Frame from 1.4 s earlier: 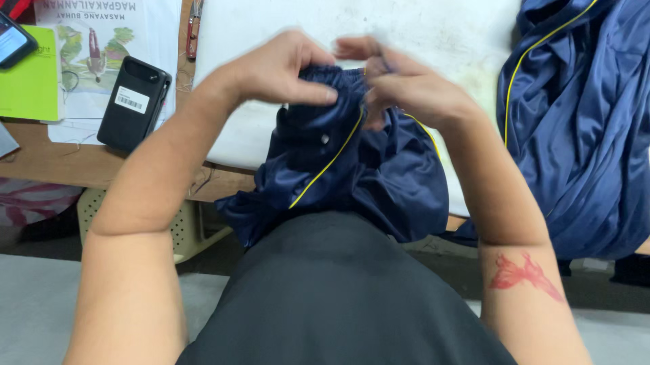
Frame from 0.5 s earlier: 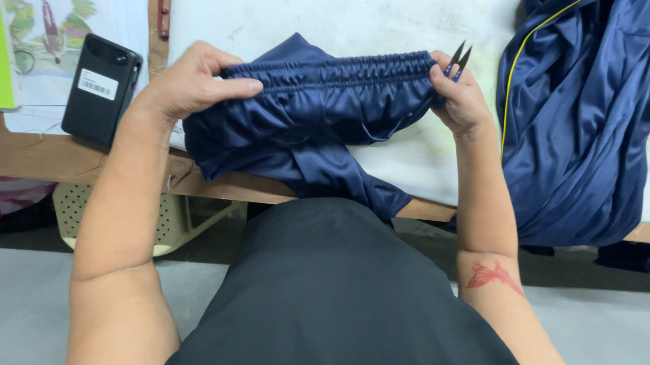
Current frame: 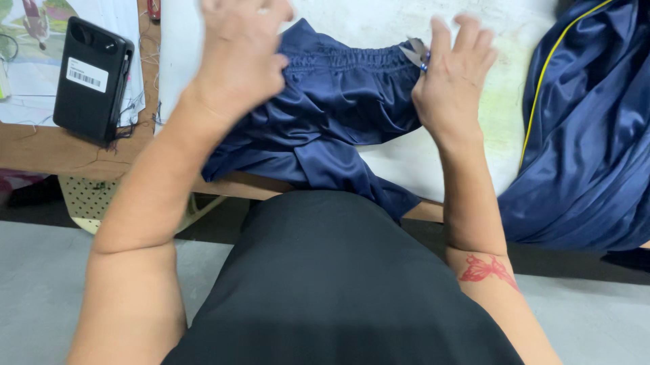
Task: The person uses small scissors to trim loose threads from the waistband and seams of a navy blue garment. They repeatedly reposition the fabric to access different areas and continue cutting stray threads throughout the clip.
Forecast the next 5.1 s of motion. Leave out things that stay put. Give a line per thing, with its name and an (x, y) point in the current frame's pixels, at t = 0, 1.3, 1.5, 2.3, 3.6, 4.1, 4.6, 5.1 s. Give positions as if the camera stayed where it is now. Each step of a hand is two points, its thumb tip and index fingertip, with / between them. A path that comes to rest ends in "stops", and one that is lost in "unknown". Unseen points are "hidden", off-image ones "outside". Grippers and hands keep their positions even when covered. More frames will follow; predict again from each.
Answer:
navy track pants with yellow piping: (325, 117) (317, 122) (329, 131) (324, 129) (319, 131) stops
small blue thread snips: (419, 58) (374, 85) (381, 65) (353, 70) (344, 73) (365, 81) (356, 76) (346, 72)
right hand: (426, 50)/(422, 35) (363, 89)/(374, 89) (367, 69)/(380, 72) (346, 74)/(363, 75) (341, 78)/(357, 78) (358, 83)/(368, 89) (354, 77)/(363, 85) (340, 76)/(358, 77)

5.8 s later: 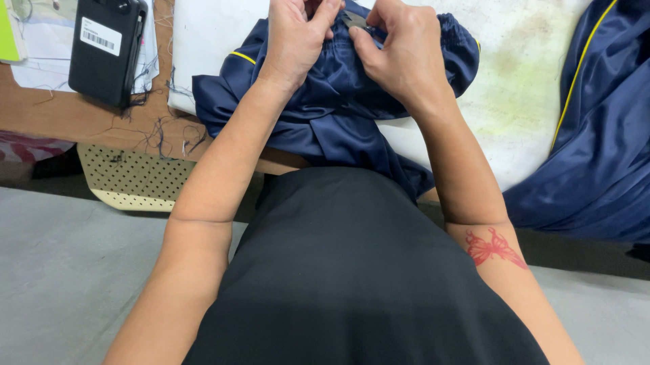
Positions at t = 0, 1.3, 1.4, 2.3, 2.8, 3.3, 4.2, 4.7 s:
navy track pants with yellow piping: (335, 99) (337, 101) (334, 101) (331, 96) (344, 91) (351, 91) (353, 91) (369, 133)
small blue thread snips: (363, 25) (378, 36) (369, 52) (398, 31) (457, 22) (476, 66) (509, 86) (483, 75)
left hand: outside/(342, 2) (345, 20)/(338, 23) (338, 12)/(332, 20) outside/(250, 9) (299, 38)/outside (334, 59)/(330, 15) (344, 28)/(349, 6) (417, 87)/(421, 77)
right hand: (359, 32)/(374, 30) (374, 41)/(384, 46) (361, 53)/(376, 54) (394, 26)/(399, 33) (440, 26)/(472, 8) (458, 58)/(462, 61) (474, 64)/(508, 54) (456, 70)/(462, 78)

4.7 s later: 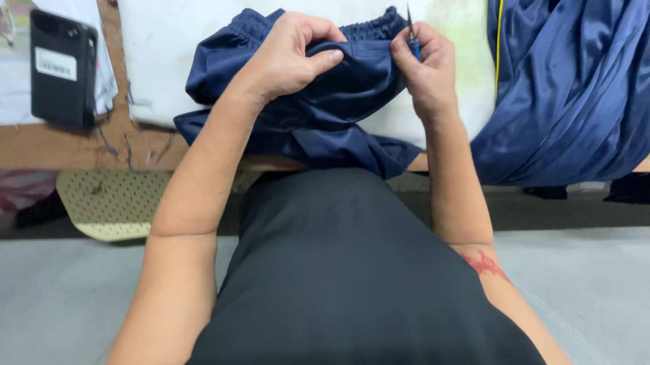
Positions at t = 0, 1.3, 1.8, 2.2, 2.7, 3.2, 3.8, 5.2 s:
navy track pants with yellow piping: (320, 106) (347, 116) (346, 117) (348, 116) (349, 118) (346, 116) (346, 115) hidden
small blue thread snips: (412, 38) (394, 79) (396, 81) (393, 75) (391, 75) (483, 26) (388, 74) hidden
left hand: (350, 52)/(352, 43) (372, 74)/(381, 67) (368, 72)/(377, 65) (368, 70)/(376, 60) (367, 68)/(374, 60) (367, 73)/(374, 67) (364, 68)/(373, 63) unknown
right hand: (388, 37)/(395, 44) (393, 80)/(398, 92) (395, 83)/(400, 94) (389, 79)/(396, 89) (386, 79)/(399, 90) (446, 16)/(442, 27) (390, 73)/(400, 87) (504, 121)/(503, 126)

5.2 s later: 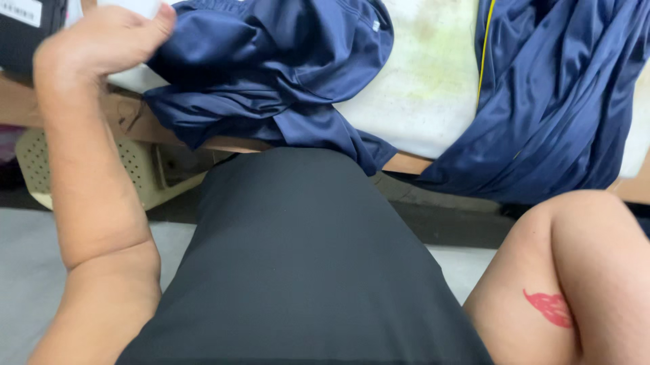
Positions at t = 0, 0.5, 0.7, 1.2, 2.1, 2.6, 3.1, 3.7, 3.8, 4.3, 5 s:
navy track pants with yellow piping: hidden (282, 71) (276, 71) (319, 59) (368, 32) outside (363, 21) (287, 20) (272, 23) (302, 63) (317, 69)
small blue thread snips: hidden (399, 81) (372, 70) (502, 10) outside (335, 148) (480, 32) (342, 53) (297, 87) (339, 77) (382, 84)
right hand: (482, 125)/(480, 130) (384, 71)/(386, 75) (354, 68)/(360, 67) (482, 6)/(484, 15) (439, 14)/(454, 5) (346, 148)/(339, 136) (461, 42)/(471, 32) (320, 65)/(327, 38) (274, 94)/(275, 71) (317, 88)/(311, 91) (330, 76)/(340, 67)

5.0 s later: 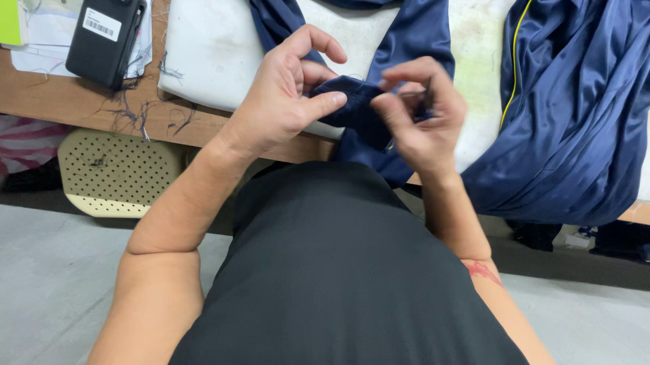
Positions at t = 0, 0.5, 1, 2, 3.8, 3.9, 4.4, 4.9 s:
navy track pants with yellow piping: (371, 86) (364, 90) (371, 91) (373, 86) (372, 92) (372, 92) (361, 98) (318, 93)
small blue thread snips: (427, 101) (428, 107) (490, 88) (460, 80) hidden (456, 57) (446, 40) (362, 99)
left hand: (345, 99)/(342, 62) (336, 90)/(338, 64) (341, 90)/(346, 66) (348, 74)/(344, 48) (338, 82)/(340, 42) (327, 69)/(329, 36) (332, 95)/(332, 80) (284, 98)/(274, 73)
right hand: (380, 93)/(390, 86) (385, 97)/(397, 93) (448, 83)/(452, 86) (440, 83)/(427, 91) unknown

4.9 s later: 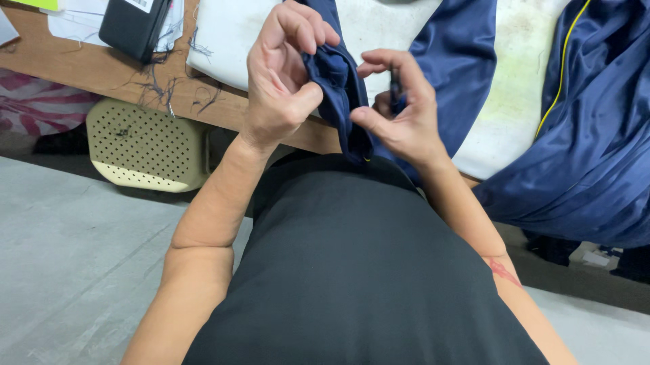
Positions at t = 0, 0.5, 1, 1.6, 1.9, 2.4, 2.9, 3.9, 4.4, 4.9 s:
navy track pants with yellow piping: (350, 81) (362, 75) (356, 71) (427, 53) (453, 33) (383, 60) (361, 63) (402, 77) (428, 69) (441, 58)
small blue thread snips: (396, 91) (422, 44) (399, 36) (469, 54) (461, 115) (452, 111) (386, 94) (444, 108) (473, 107) (451, 115)
left hand: (314, 84)/(307, 56) (299, 50)/(306, 37) (328, 76)/(328, 15) outside (397, 136)/(398, 114) (327, 82)/(344, 67) (351, 117)/(341, 106) (381, 87)/(394, 83) (399, 103)/(433, 66) (406, 122)/(428, 37)
right hand: (357, 102)/(371, 66) (382, 58)/(387, 60) (392, 12)/(394, 21) (443, 59)/(467, 53) (459, 106)/(471, 112) (438, 98)/(441, 96) (374, 89)/(377, 92) (430, 83)/(433, 91) (448, 87)/(453, 85) (419, 91)/(434, 84)

